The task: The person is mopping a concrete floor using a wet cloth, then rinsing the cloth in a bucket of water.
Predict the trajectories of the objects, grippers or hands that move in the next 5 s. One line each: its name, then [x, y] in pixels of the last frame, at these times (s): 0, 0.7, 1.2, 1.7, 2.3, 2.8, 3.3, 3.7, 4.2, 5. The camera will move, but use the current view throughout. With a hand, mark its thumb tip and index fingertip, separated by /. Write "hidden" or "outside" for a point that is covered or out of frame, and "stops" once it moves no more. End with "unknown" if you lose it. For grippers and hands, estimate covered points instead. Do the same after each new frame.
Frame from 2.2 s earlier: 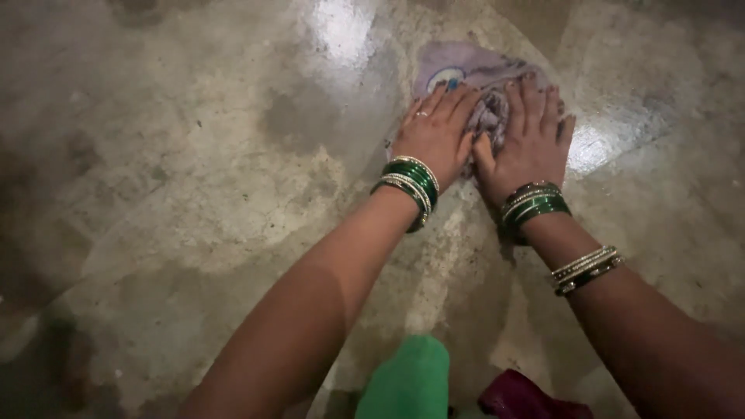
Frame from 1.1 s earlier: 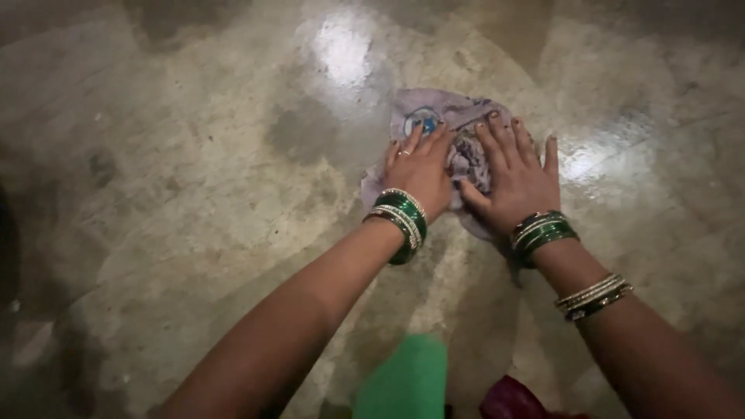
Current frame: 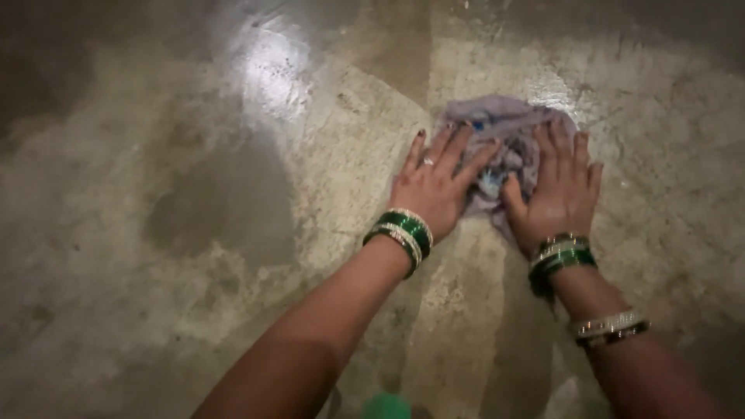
purple patterned cloth: [501, 161] [552, 187] [502, 223] [398, 203] [466, 252] [407, 260] [338, 245] [431, 274] [350, 266] [462, 221]
left hand: [464, 189]/[496, 139] [517, 218]/[556, 192] [431, 247]/[474, 228] [324, 244]/[358, 216] [432, 298]/[461, 281] [343, 280]/[362, 268] [283, 262]/[298, 256] [401, 306]/[422, 298] [283, 288]/[306, 274] [412, 213]/[438, 188]
right hand: [509, 182]/[542, 128] [573, 218]/[604, 172] [508, 252]/[544, 210] [402, 230]/[424, 177] [519, 282]/[482, 235] [397, 308]/[398, 240] [359, 293]/[337, 237] [461, 320]/[449, 265] [355, 305]/[351, 241] [577, 265]/[521, 232]

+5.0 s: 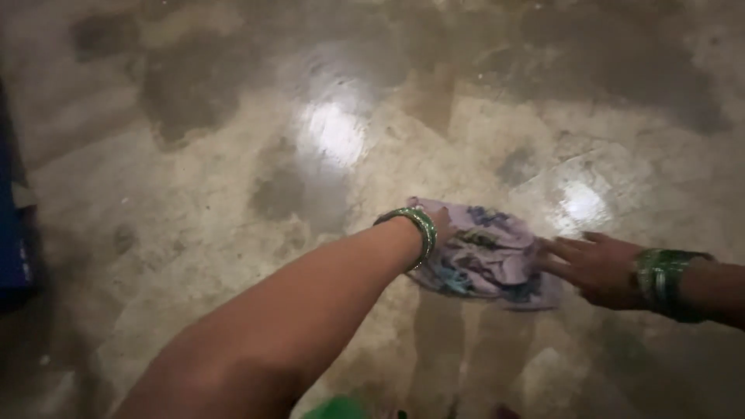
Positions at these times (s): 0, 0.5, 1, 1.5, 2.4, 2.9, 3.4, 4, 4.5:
purple patterned cloth: [480, 253] [431, 248] [535, 196] [579, 276] [563, 181] [577, 247] [617, 189] [633, 217] [636, 282]
left hand: [436, 249]/[456, 228] [417, 270]/[445, 236] [522, 222]/[545, 185] [535, 292]/[567, 288] [518, 202]/[548, 186] [538, 272]/[568, 239] [588, 228]/[605, 190] [595, 241]/[619, 204] [591, 302]/[631, 268]
right hand: [586, 279]/[532, 256] [491, 287]/[453, 265] [600, 199]/[583, 176] [618, 329]/[608, 285] [567, 195]/[544, 149] [630, 291]/[585, 242] [638, 192]/[613, 160] [653, 259]/[660, 215] [634, 324]/[654, 288]

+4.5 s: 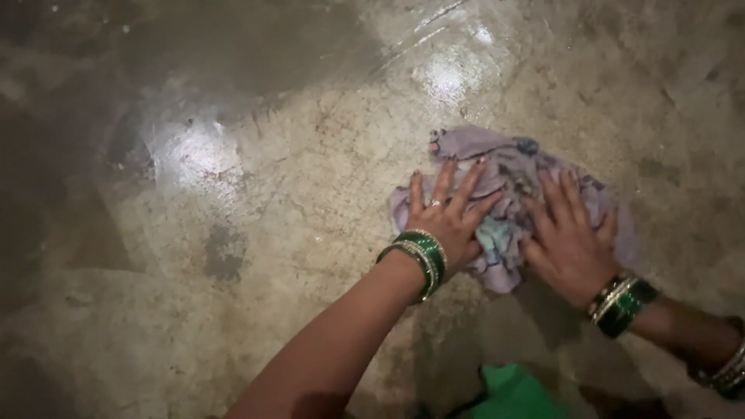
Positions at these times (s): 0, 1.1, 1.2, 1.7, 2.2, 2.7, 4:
purple patterned cloth: [509, 204] [531, 184] [526, 203] [475, 176] [478, 127] [474, 176] [472, 132]
left hand: [478, 246]/[498, 192] [491, 234]/[504, 193] [480, 250]/[495, 213] [449, 219]/[452, 176] [454, 168]/[457, 119] [434, 233]/[443, 185] [447, 174]/[450, 122]
right hand: [525, 245]/[527, 199] [513, 224]/[537, 180] [496, 251]/[523, 206] [459, 214]/[474, 149] [462, 154]/[480, 94] [449, 221]/[476, 173] [462, 187]/[474, 113]

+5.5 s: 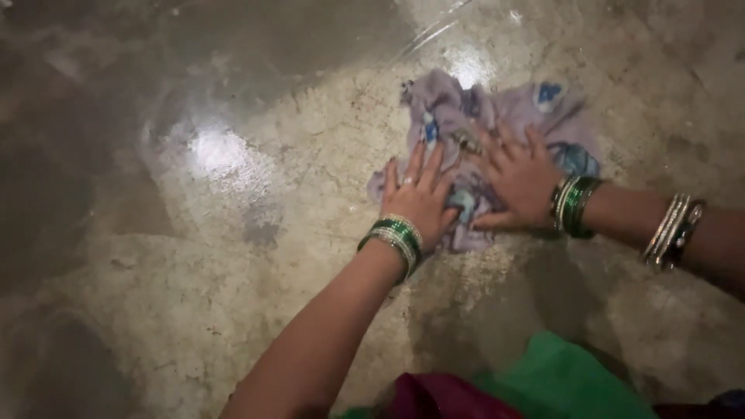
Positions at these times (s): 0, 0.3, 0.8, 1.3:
purple patterned cloth: [477, 151] [464, 203] [449, 145] [511, 140]
left hand: [454, 215]/[452, 169] [422, 269]/[432, 217] [436, 198]/[427, 141] [488, 201]/[482, 156]
right hand: [478, 225]/[469, 150] [469, 281]/[444, 206] [464, 215]/[441, 128] [521, 186]/[524, 128]

